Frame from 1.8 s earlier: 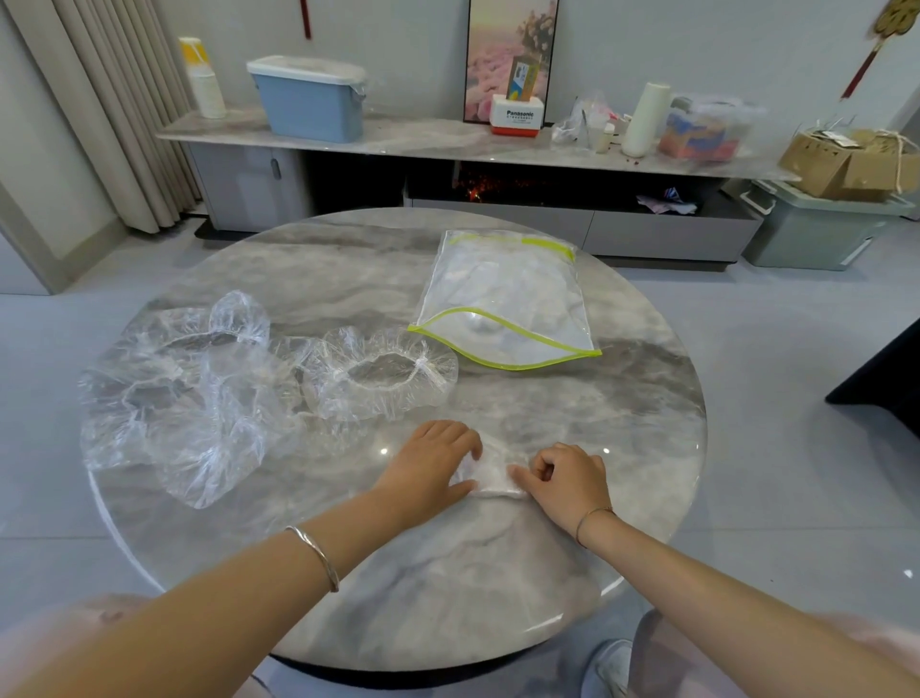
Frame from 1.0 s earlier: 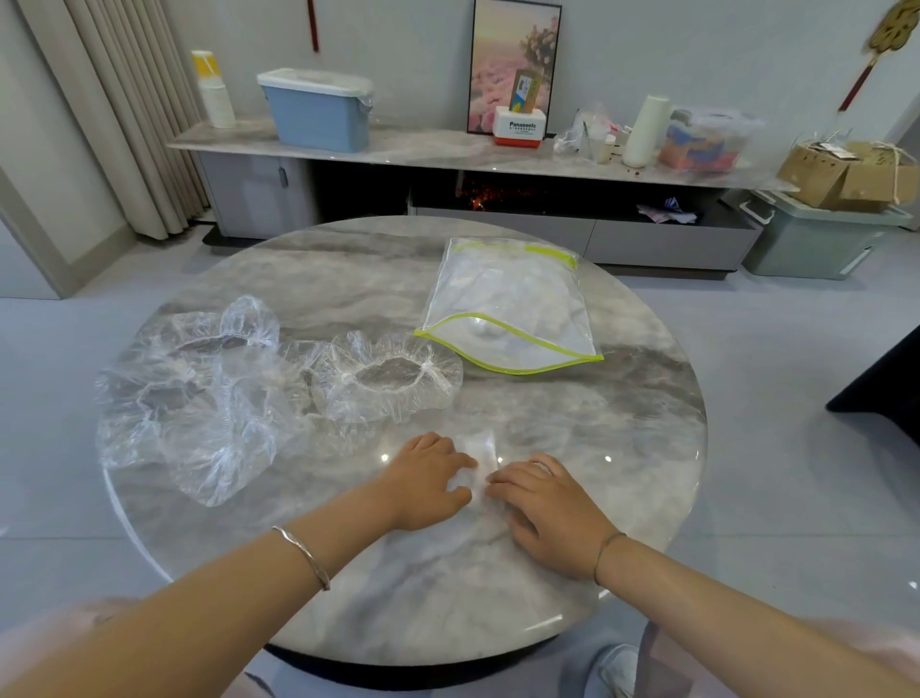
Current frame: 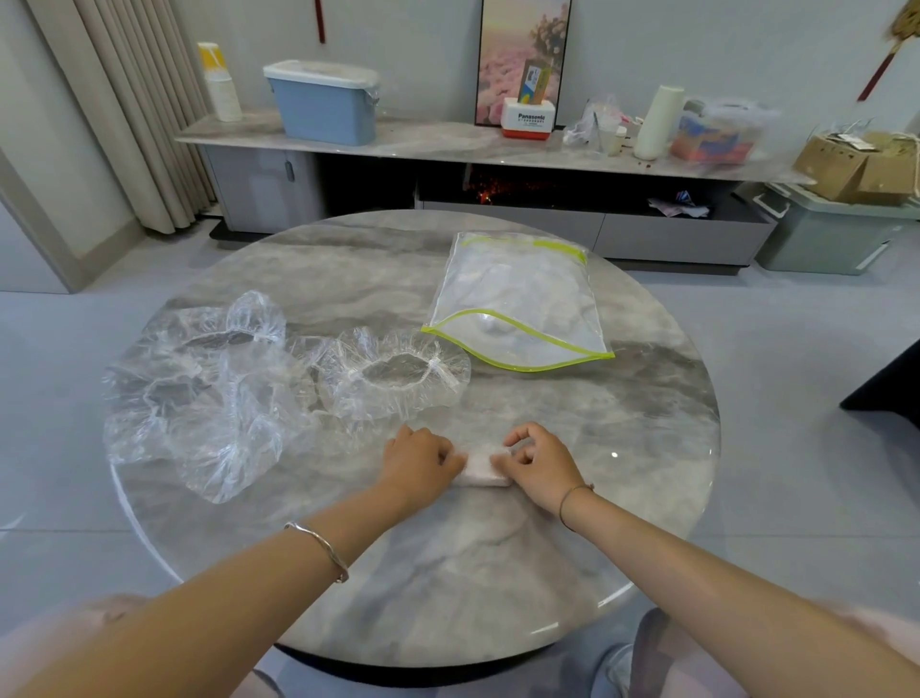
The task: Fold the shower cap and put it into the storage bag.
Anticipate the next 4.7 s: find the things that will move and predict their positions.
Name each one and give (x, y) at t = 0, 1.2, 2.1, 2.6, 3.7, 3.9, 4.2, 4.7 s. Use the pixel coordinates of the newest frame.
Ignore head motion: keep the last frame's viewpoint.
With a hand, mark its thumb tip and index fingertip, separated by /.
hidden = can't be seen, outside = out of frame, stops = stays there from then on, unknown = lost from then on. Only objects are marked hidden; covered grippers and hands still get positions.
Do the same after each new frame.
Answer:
clear plastic shower cap: (398, 374) (398, 374) (447, 427) (477, 442) (499, 465) (510, 468) (507, 473) (486, 470)
left hand: (460, 449)/(442, 475) (444, 327)/(458, 305) (453, 505)/(443, 438) (473, 474)/(491, 471) (473, 446)/(479, 413) (491, 483)/(507, 450) (494, 506)/(499, 445) (458, 483)/(477, 442)
right hand: (491, 458)/(506, 449) (530, 341)/(539, 332) (522, 467)/(513, 474) (541, 499)/(528, 474) (546, 462)/(546, 457) (544, 461)/(544, 448) (564, 446)/(561, 440) (507, 564)/(483, 482)

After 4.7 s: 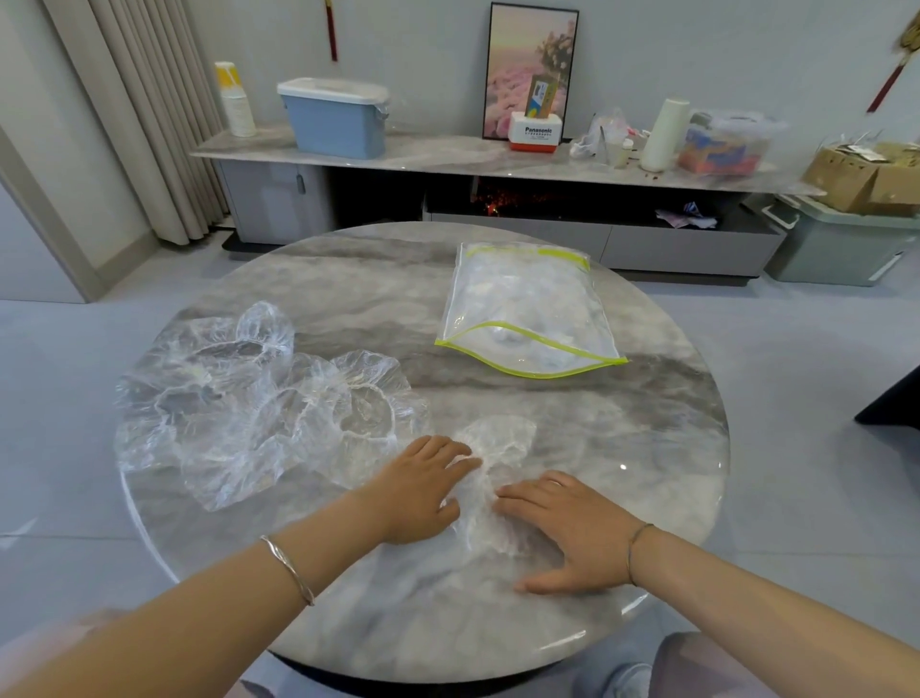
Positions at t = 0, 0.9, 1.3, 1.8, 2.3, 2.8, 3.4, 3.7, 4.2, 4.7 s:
clear plastic shower cap: (492, 482) (493, 473) (501, 473) (487, 460) (480, 464) (496, 476) (501, 480) (508, 482) (491, 476) (485, 475)
left hand: (463, 495)/(482, 453) (464, 467)/(459, 457) (442, 508)/(484, 477) (483, 498)/(489, 453) (478, 528)/(460, 472) (482, 476)/(469, 471) (475, 505)/(482, 468) (465, 507)/(496, 493) (491, 508)/(489, 458) (472, 508)/(489, 467)
right hand: (511, 579)/(488, 494) (521, 470)/(532, 486) (523, 464)/(545, 481) (497, 500)/(478, 481) (494, 499)/(490, 475) (512, 474)/(530, 494) (507, 464)/(531, 463) (525, 463)/(542, 461) (508, 497)/(487, 471) (500, 506)/(494, 488)

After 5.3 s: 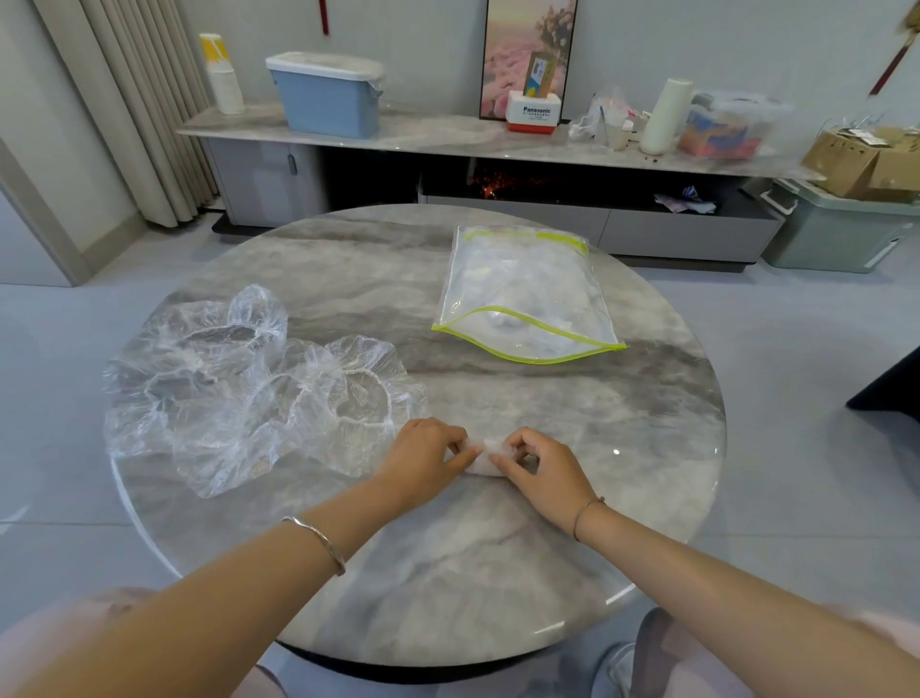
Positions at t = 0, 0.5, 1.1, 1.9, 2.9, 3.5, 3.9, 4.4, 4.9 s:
clear plastic shower cap: (486, 458) (492, 462) (492, 420) hidden hidden hidden hidden hidden hidden
clear plastic shower cap: (356, 402) (356, 402) (356, 402) (356, 402) (442, 430) (443, 421) (462, 429) (453, 435) (451, 447)
left hand: (478, 442)/(462, 458) (473, 469)/(472, 462) (471, 427)/(468, 392) (450, 309)/(455, 291) (472, 534)/(460, 433) (468, 458)/(457, 436) (419, 429)/(422, 444) (418, 425)/(405, 393) (431, 471)/(432, 415)
right hand: (490, 458)/(504, 459) (490, 449)/(503, 447) (512, 420)/(522, 413) (460, 315)/(461, 299) (529, 529)/(485, 463) (485, 460)/(480, 465) (505, 422)/(507, 438) (495, 414)/(503, 403) (490, 473)/(460, 431)

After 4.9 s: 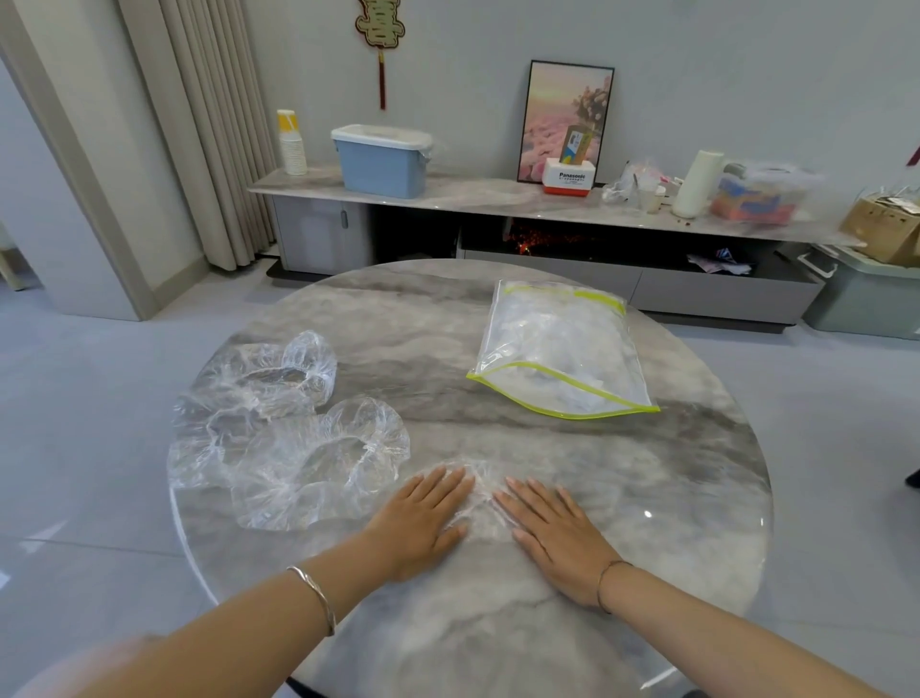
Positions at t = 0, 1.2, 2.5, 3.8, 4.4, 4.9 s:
clear plastic shower cap: (484, 499) (503, 495) (502, 513) (511, 517) (504, 514) (500, 512)
left hand: (468, 524)/(470, 466) (478, 487)/(428, 510) (498, 563)/(501, 496) (444, 550)/(495, 534) (476, 536)/(496, 507) (495, 517)/(475, 528)
right hand: (527, 531)/(496, 485) (534, 497)/(533, 512) (515, 525)/(503, 490) (522, 507)/(547, 507) (533, 548)/(508, 515) (510, 508)/(523, 535)

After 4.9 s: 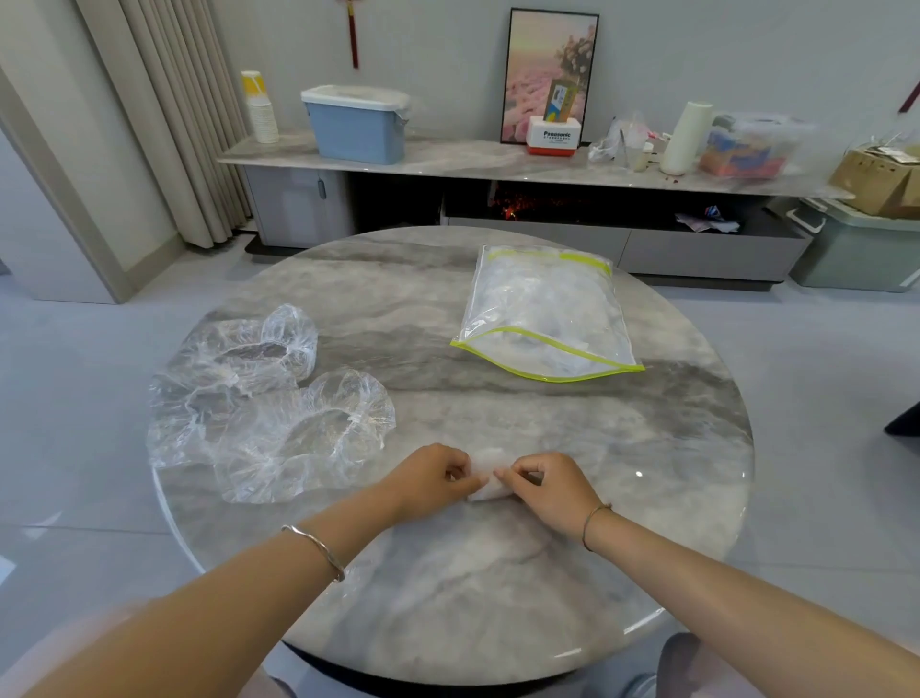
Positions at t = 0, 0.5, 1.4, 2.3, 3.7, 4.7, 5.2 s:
clear plastic shower cap: (305, 436) (305, 436) (305, 436) (359, 432) (478, 456) (475, 480) (468, 467)
left hand: (481, 480)/(461, 491) (468, 448)/(449, 481) (471, 323)/(479, 294) (444, 468)/(413, 436) (429, 450)/(416, 467) (462, 450)/(455, 454) (428, 502)/(460, 454)
right hand: (496, 471)/(509, 495) (494, 470)/(503, 468) (522, 347)/(530, 331) (521, 429)/(511, 387) (523, 453)/(537, 462) (487, 498)/(477, 453) (491, 508)/(460, 477)

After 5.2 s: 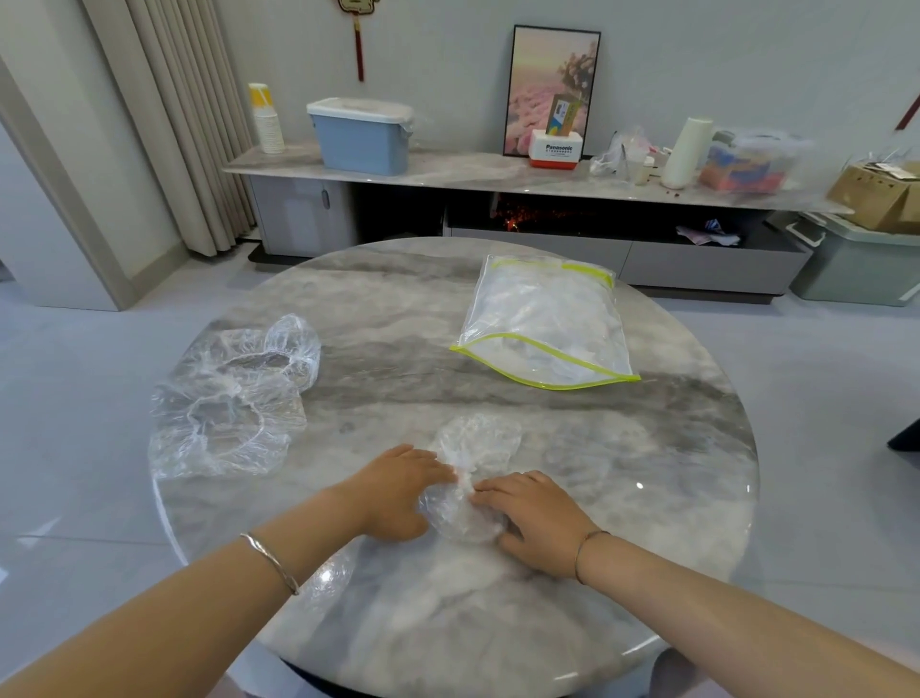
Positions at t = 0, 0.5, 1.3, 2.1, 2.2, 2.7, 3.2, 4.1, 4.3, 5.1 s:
clear plastic shower cap: (470, 479) (476, 483) (475, 487) (474, 496) (475, 497) (492, 496) (479, 495) (468, 486) (471, 482) hidden
left hand: (430, 517)/(463, 468) (444, 475)/(416, 489) (472, 514)/(482, 480) (461, 483)/(447, 488) (463, 483)/(451, 479) (455, 516)/(472, 514) (486, 539)/(489, 490) (459, 475)/(443, 502) (459, 470)/(436, 488) (484, 339)/(480, 295)
right hand: (494, 523)/(462, 491) (506, 467)/(513, 487) (478, 515)/(473, 468) (485, 477)/(515, 498) (488, 478)/(519, 495) (499, 487)/(523, 481) (502, 509)/(482, 495) (475, 473)/(507, 498) (475, 473)/(495, 466) (504, 374)/(515, 349)

